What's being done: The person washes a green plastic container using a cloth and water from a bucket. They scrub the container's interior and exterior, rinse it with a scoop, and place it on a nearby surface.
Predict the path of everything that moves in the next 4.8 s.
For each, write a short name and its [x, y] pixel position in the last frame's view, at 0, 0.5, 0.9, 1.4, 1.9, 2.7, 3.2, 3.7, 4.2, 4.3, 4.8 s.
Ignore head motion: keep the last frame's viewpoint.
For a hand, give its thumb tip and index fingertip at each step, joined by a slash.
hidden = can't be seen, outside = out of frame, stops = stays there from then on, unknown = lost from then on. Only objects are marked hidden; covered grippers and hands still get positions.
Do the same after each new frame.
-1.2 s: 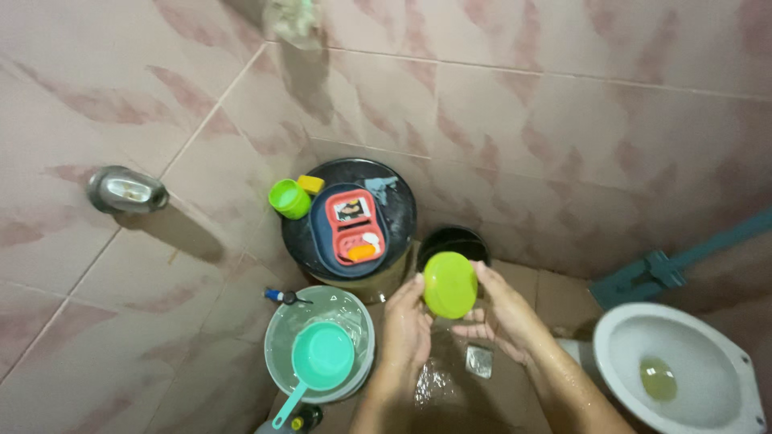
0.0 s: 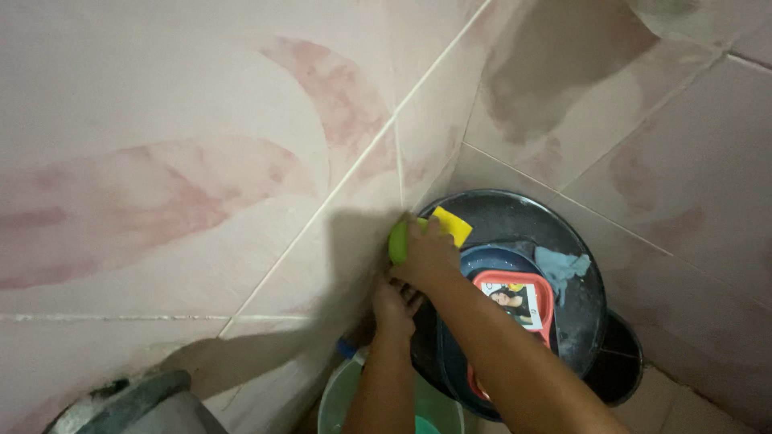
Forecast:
green plastic hair mask jar: hidden [382, 268] [495, 321] outside outside outside outside outside outside outside outside
round green jar lid: [405, 241] [396, 257] [553, 327] outside hidden hidden outside outside outside outside outside
left hand: [378, 269]/[403, 265] [363, 272]/[391, 262] [466, 297]/[498, 278] outside outside outside outside outside outside outside outside
right hand: [393, 278]/[410, 213] [388, 292]/[401, 220] [522, 387]/[551, 270] outside unknown

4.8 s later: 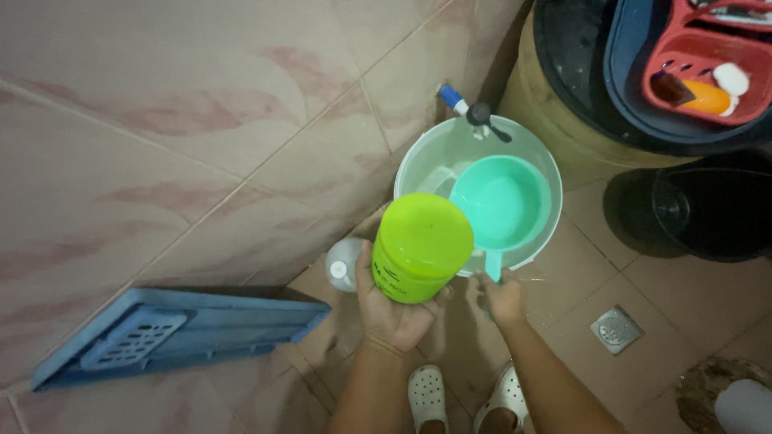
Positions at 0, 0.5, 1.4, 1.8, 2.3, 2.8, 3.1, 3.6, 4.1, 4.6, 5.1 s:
green plastic hair mask jar: [414, 263] [446, 264] [721, 301] [747, 314] [761, 323] outside [770, 359] [736, 369] [763, 408] [695, 372] [603, 325]
round green jar lid: [427, 234] [460, 230] [758, 258] outside outside outside outside [752, 338] [767, 361] [695, 335] [619, 306]
teal plastic water scoop: [499, 204] [521, 225] outside hidden outside hidden hidden hidden hidden outside [522, 273]
left hand: [362, 243]/[415, 226] [391, 243]/[451, 226] [660, 258]/[727, 264] [698, 275]/[754, 283] [716, 284]/[757, 290] [736, 282]/outside [738, 286]/outside [731, 306]/outside [705, 321]/outside [637, 301]/[720, 329] [572, 269]/[611, 279]
right hand: [484, 275]/[488, 280] [495, 286]/[496, 300] outside outside outside outside outside outside outside outside [574, 315]/[566, 313]

